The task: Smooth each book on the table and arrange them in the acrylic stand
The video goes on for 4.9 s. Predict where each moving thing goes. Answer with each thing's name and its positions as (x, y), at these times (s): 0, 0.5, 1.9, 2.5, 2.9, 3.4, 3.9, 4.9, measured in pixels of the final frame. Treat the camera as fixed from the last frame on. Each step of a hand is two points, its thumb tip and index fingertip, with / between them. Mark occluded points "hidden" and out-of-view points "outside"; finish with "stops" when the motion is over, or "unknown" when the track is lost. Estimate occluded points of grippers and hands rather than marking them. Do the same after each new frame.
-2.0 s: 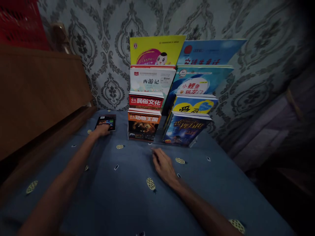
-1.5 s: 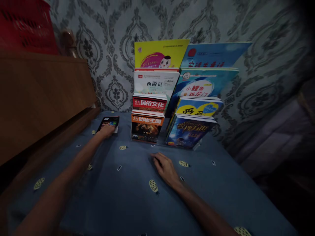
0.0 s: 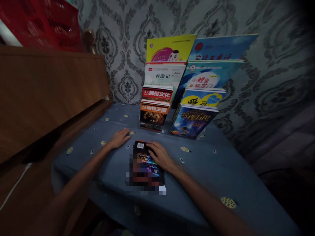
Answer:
left hand: (129, 136)/(132, 132) (100, 128)/(102, 126) (155, 147)/(160, 146) (154, 148)/(162, 147) (156, 149)/(167, 148) (155, 149)/(165, 150) (155, 162)/(167, 166) (154, 199)/(167, 194)
right hand: (149, 151)/(144, 146) (151, 149)/(146, 144) (166, 143)/(160, 138) (169, 143)/(165, 138) (170, 142)/(165, 137) (167, 143)/(162, 139) (164, 147)/(161, 142) (163, 164)/(157, 157)

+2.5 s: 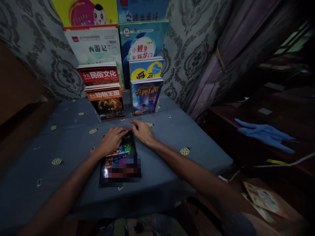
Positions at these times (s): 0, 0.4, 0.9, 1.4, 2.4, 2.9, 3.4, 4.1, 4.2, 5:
left hand: (121, 137)/(129, 132) (123, 137)/(133, 131) (122, 137)/(132, 133) (125, 150)/(137, 148) (133, 187)/(143, 175) (132, 189)/(141, 179) (111, 200)/(121, 186) (93, 201)/(98, 188) stops
right hand: (133, 125)/(128, 122) (133, 124)/(128, 121) (131, 127)/(127, 124) (130, 131)/(126, 128) (133, 149)/(127, 145) (143, 181)/(130, 172) (138, 185)/(131, 173) (132, 182)/(126, 174) (127, 190)/(117, 184) (103, 186)/(94, 184)

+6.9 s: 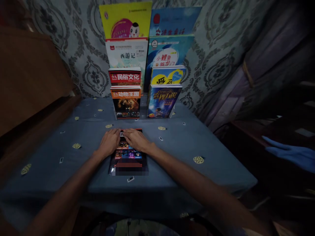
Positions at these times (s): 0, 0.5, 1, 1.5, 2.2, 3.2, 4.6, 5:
left hand: (118, 135)/(121, 130) (119, 135)/(121, 130) (137, 137)/(138, 130) (140, 148)/(145, 143) (140, 174)/(149, 172) (124, 185)/(132, 176) (111, 176)/(117, 165) (116, 148)/(119, 143)
right hand: (125, 136)/(121, 136) (142, 135)/(136, 133) (144, 132)/(139, 124) (142, 135)/(138, 128) (141, 137)/(136, 131) (145, 168)/(137, 159) (138, 187)/(132, 170) (140, 185)/(133, 169)

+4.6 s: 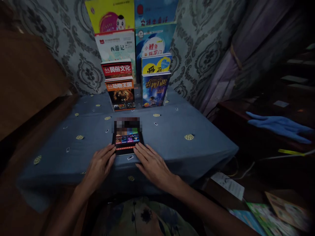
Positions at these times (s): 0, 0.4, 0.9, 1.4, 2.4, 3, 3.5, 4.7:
left hand: (114, 156)/(118, 148) (116, 134)/(118, 131) (118, 124)/(120, 121) (115, 163)/(122, 154) (129, 127)/(129, 121) (136, 124)/(139, 118) (137, 123)/(140, 119) (139, 126)/(142, 124)
right hand: (138, 162)/(131, 149) (139, 161)/(132, 149) (138, 161)/(133, 149) (139, 161)/(132, 149) (135, 162)/(133, 149) (136, 162)/(133, 149) (141, 156)/(134, 148) (141, 136)/(135, 133)

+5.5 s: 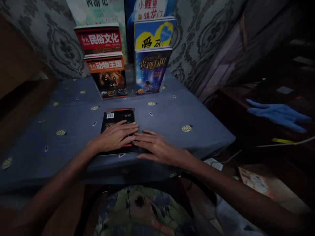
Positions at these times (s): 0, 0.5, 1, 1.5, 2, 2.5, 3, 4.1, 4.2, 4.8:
black book with red title band: (118, 130) (118, 130) (118, 130) (118, 130) (118, 130) (118, 130) (118, 130) (120, 116) (120, 121) (121, 122)
left hand: (135, 138)/(141, 129) (134, 135)/(139, 126) (135, 151)/(143, 139) (137, 160)/(140, 142) (106, 163)/(107, 147) (101, 162)/(105, 150) (101, 160)/(103, 146) (105, 115)/(106, 115) (108, 120)/(107, 118) (109, 114)/(109, 109)
right hand: (136, 156)/(130, 145) (135, 145)/(134, 141) (135, 142)/(133, 131) (138, 149)/(128, 136) (137, 147)/(129, 142) (97, 161)/(89, 149) (104, 117)/(100, 111) (129, 118)/(127, 113) (131, 120)/(131, 116) (133, 121)/(128, 117)

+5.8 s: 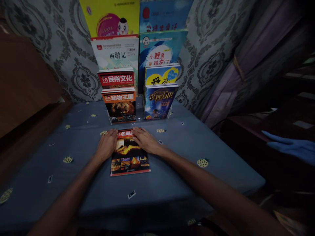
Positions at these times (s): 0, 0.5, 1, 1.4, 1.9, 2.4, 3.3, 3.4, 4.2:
left hand: (116, 136)/(119, 131) (119, 137)/(121, 131) (135, 139)/(137, 131) (138, 138)/(141, 133) (139, 140)/(143, 135) (141, 148)/(145, 142) (142, 178)/(152, 171) (143, 182)/(152, 171) (133, 194)/(134, 174)
right hand: (133, 137)/(129, 132) (139, 128)/(134, 126) (140, 123)/(135, 124) (142, 124)/(135, 125) (139, 127)/(134, 129) (138, 130)/(133, 131) (137, 137)/(132, 131) (137, 137)/(131, 132) (136, 139)/(131, 133)

